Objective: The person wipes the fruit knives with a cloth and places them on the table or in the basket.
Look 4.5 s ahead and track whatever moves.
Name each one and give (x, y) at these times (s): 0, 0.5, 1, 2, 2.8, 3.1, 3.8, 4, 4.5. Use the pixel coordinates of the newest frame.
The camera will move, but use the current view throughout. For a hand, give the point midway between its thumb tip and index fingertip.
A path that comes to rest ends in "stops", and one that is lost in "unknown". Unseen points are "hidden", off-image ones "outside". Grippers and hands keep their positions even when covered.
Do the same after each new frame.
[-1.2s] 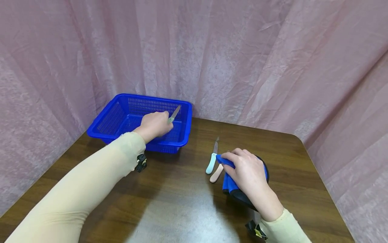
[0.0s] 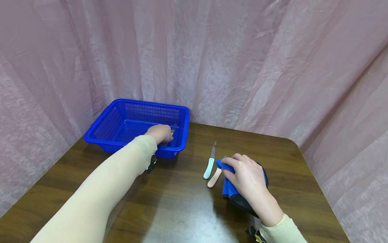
fruit knife with pale green handle: (172, 132) (173, 137) stops
left hand: (167, 138) (168, 143) (168, 145) (173, 128) (189, 135) (198, 142) (212, 158) (214, 160) (211, 163)
right hand: (220, 165) (220, 166) (220, 166) (222, 166) (224, 165) (225, 165) (227, 167) stops

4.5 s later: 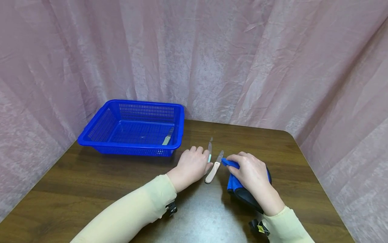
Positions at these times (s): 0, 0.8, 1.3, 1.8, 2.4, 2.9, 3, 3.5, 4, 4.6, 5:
fruit knife with light blue handle: (210, 155) (210, 156) (211, 156) (211, 155) (212, 153) (209, 153) (208, 154) (201, 155) stops
blue cloth with black trim: (238, 184) (237, 180) (237, 180) (237, 180) (237, 181) (236, 180) (235, 180) (232, 178) (228, 176) (224, 175) (221, 177)
left hand: (207, 159) (208, 158) (206, 160) (202, 158) (202, 154) (198, 156) (198, 157) (191, 159) stops
right hand: (225, 162) (224, 160) (224, 160) (224, 161) (224, 161) (223, 160) (223, 160) (220, 156) (217, 154) (212, 152) (208, 153)

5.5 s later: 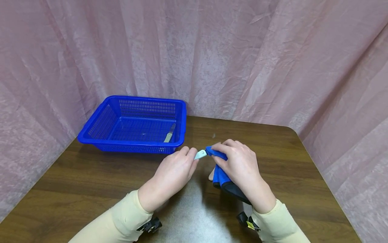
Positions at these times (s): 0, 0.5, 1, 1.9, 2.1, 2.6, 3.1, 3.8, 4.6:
blue cloth with black trim: (224, 177) (225, 176) (227, 174) (232, 172) (234, 171) (236, 170) (236, 170) (229, 175) (227, 179)
right hand: (210, 153) (211, 153) (214, 151) (221, 147) (222, 146) (225, 145) (226, 144) (216, 150) (211, 154)

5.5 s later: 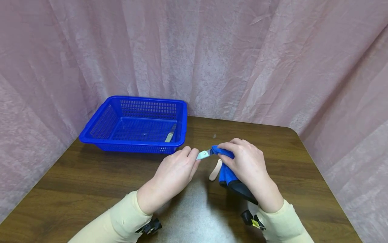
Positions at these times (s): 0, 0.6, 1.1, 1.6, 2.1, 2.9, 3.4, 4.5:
blue cloth with black trim: (230, 176) (235, 174) (237, 172) (238, 171) (238, 171) (237, 172) (234, 174) (229, 179)
left hand: (195, 159) (195, 159) (195, 159) (195, 159) (194, 158) (190, 158) (187, 157) (195, 158)
right hand: (217, 152) (222, 149) (225, 148) (228, 147) (229, 146) (226, 146) (222, 147) (213, 153)

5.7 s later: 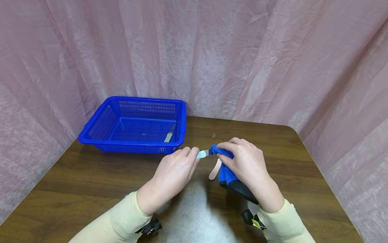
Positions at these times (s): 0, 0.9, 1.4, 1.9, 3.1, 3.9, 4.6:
blue cloth with black trim: (230, 176) (235, 172) (238, 171) (232, 174) (227, 179) (231, 175) (235, 172)
right hand: (216, 151) (223, 147) (227, 146) (220, 148) (212, 153) (219, 150) (224, 147)

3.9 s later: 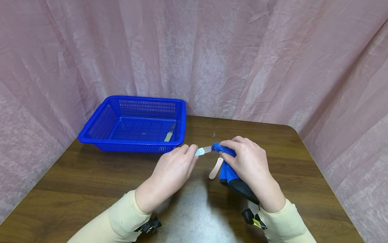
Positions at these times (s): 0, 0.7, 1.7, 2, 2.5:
fruit knife with light blue handle: (203, 151) (203, 150) (201, 149) (200, 148) (196, 146)
blue cloth with black trim: (231, 175) (235, 171) stops
left hand: (194, 155) (193, 155) (191, 153) (190, 150) (186, 149)
right hand: (219, 149) (224, 146) stops

